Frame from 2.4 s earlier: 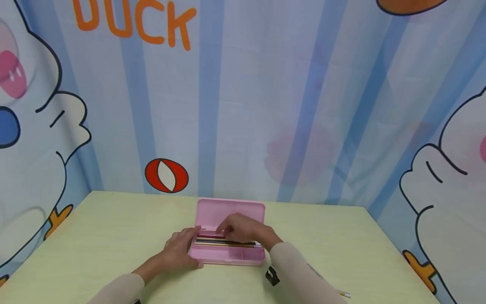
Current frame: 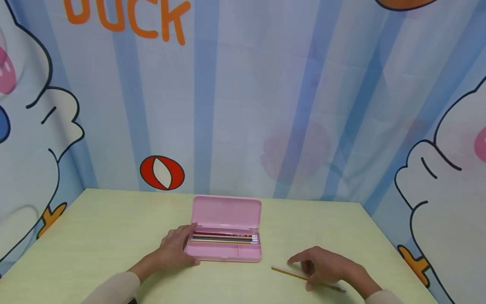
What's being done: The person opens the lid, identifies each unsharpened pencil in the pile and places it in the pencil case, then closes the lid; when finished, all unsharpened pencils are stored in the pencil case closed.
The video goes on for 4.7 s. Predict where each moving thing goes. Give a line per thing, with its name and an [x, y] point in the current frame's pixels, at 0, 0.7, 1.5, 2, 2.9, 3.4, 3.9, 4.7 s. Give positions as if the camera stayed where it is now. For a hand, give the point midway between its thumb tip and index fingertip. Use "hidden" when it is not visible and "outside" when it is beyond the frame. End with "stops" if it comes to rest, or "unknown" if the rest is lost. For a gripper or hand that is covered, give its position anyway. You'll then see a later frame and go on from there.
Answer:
yellow unsharpened pencil: [308, 279] [309, 279] [309, 273] [310, 274] [296, 257] [269, 239] [241, 233] [225, 237]
right hand: [291, 265] [294, 267] [292, 259] [292, 262] [280, 244] [255, 230] [232, 225] [217, 229]

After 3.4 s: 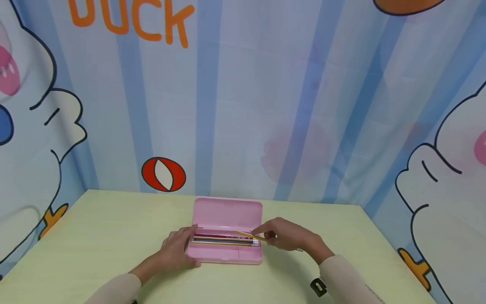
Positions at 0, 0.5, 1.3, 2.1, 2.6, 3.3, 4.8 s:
yellow unsharpened pencil: [270, 241] [242, 235] [225, 239] stops
right hand: [256, 232] [233, 227] [218, 230] [221, 231] [221, 231] [225, 230] [247, 193]

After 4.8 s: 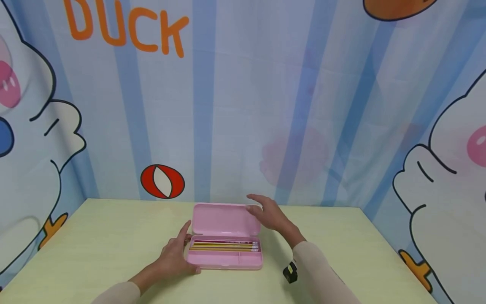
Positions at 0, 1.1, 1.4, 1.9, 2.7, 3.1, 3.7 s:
left hand: [200, 237] [201, 236] [202, 232] [211, 238] [216, 246] [217, 245] unknown
right hand: [246, 197] [246, 228] [246, 236] [246, 242] unknown

